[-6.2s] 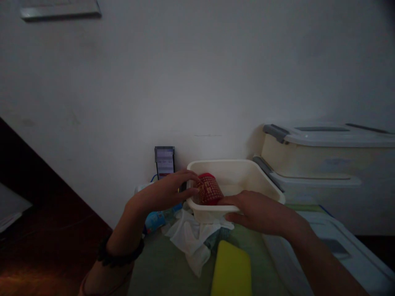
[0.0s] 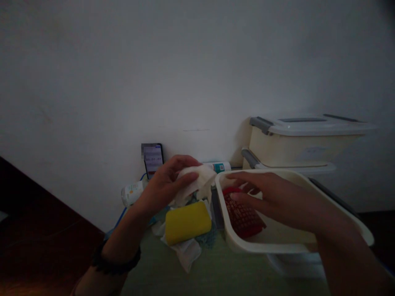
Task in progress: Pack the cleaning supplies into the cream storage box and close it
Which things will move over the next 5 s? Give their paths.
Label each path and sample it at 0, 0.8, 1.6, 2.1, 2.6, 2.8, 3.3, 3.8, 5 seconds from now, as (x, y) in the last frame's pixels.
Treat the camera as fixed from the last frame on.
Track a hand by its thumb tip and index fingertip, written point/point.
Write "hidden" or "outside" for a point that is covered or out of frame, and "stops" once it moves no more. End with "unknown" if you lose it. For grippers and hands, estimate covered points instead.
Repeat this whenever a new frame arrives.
white disposable glove: (195, 181) (214, 200) (213, 174) (217, 190) (220, 211) (219, 211) (208, 211) (205, 219) (197, 191)
left hand: (198, 175)/(194, 166) (196, 190)/(192, 183) (191, 187)/(184, 169) (192, 201)/(197, 181) (217, 225)/(210, 204) (219, 217)/(207, 200) (204, 203)/(193, 193) (191, 194)/(189, 181) (190, 171)/(188, 139)

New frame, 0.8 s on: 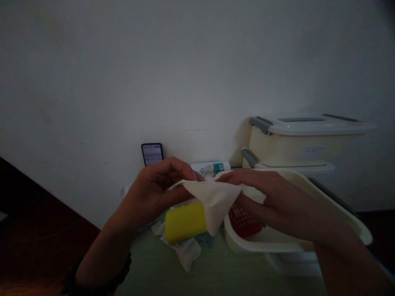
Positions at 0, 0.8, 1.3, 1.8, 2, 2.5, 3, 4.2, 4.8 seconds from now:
white disposable glove: (214, 200) (213, 173) (216, 190) (220, 211) (219, 210) (208, 210) (204, 218) (196, 191) (209, 197)
left hand: (196, 190)/(192, 183) (190, 187)/(184, 168) (192, 201)/(197, 180) (216, 224)/(209, 204) (218, 217)/(207, 199) (203, 203)/(193, 193) (191, 194)/(188, 181) (190, 170)/(187, 138) (198, 196)/(202, 164)
right hand: (231, 196)/(219, 194) (246, 167)/(244, 167) (232, 184)/(229, 182) (238, 204)/(217, 181) (232, 202)/(222, 187) (224, 199)/(220, 174) (227, 185)/(225, 163) (226, 185)/(222, 146) (229, 181)/(224, 160)

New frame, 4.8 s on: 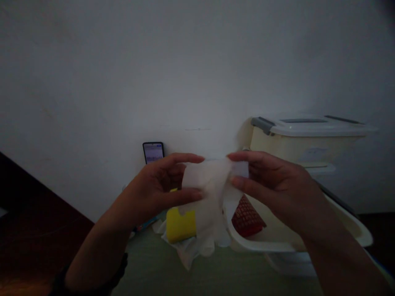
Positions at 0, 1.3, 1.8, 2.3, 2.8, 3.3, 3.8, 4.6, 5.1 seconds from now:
white disposable glove: (211, 196) (213, 182) (213, 181) (213, 174) (209, 193) (215, 193) (218, 182) (281, 188) (275, 215)
left hand: (200, 194)/(205, 163) (197, 172)/(191, 148) (204, 194)/(201, 158) (202, 180)/(191, 144) (192, 181)/(192, 180) (184, 174)/(196, 182) (209, 184)/(204, 165) (226, 196)/(229, 195) (220, 196)/(223, 192)
right hand: (232, 180)/(227, 159) (247, 158)/(243, 171) (236, 173)/(231, 149) (238, 183)/(230, 153) (242, 179)/(224, 167) (250, 176)/(233, 187) (228, 177)/(228, 169) (290, 174)/(280, 173) (280, 206)/(263, 203)

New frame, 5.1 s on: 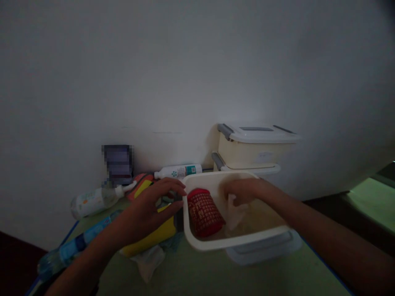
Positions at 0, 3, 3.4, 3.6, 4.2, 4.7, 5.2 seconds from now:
white disposable glove: hidden (149, 232) (146, 212) (139, 207) (137, 183) (167, 183) (174, 210)
left hand: (180, 202)/(185, 198) (152, 212)/(156, 208) (157, 186)/(149, 187) (151, 175)/(146, 178) (94, 148)/(115, 153) (111, 152)/(112, 158) (180, 225)/(173, 193)

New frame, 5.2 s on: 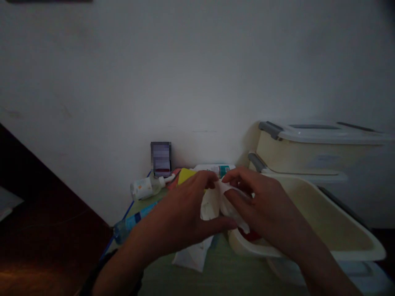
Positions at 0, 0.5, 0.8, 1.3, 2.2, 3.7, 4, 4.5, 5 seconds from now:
white disposable glove: (222, 204) (228, 197) (223, 209) (222, 218) (214, 219) (201, 234) stops
left hand: (231, 219)/(219, 188) (211, 192)/(215, 185) (213, 198)/(207, 198) (208, 228)/(206, 206) (204, 200)/(197, 199) (197, 196)/(197, 197) (197, 202)/(196, 200) (195, 204)/(195, 200) (191, 209)/(185, 202)
right hand: (231, 189)/(224, 185) (234, 184)/(231, 185) (233, 195)/(229, 193) (236, 184)/(240, 188) (226, 206)/(225, 198) (230, 208)/(230, 209) (233, 219)/(241, 222) (228, 213)/(238, 214) (232, 212)/(238, 216)

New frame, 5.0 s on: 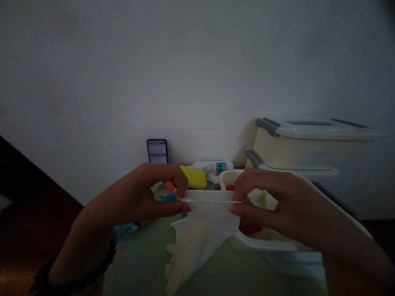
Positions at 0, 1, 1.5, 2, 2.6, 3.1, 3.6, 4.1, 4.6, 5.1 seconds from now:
white disposable glove: (199, 234) (196, 223) (201, 220) (198, 222) (197, 223) (198, 224) (198, 226) (195, 226) stops
left hand: (188, 206)/(183, 199) (192, 186)/(184, 186) (192, 190)/(185, 187) (188, 184)/(181, 185) (187, 189)/(181, 186) (186, 188)/(181, 187) (184, 187)/(181, 186) (184, 182)/(184, 182) (184, 183)/(184, 182) (179, 188)/(178, 188)
right hand: (230, 208)/(236, 211) (229, 195)/(235, 202) (230, 188)/(236, 188) (230, 187)/(236, 189) (235, 193)/(230, 179) (235, 197)/(235, 196) (236, 191)/(230, 193) (230, 197)/(225, 193) (232, 208)/(223, 212) (233, 199)/(224, 199)

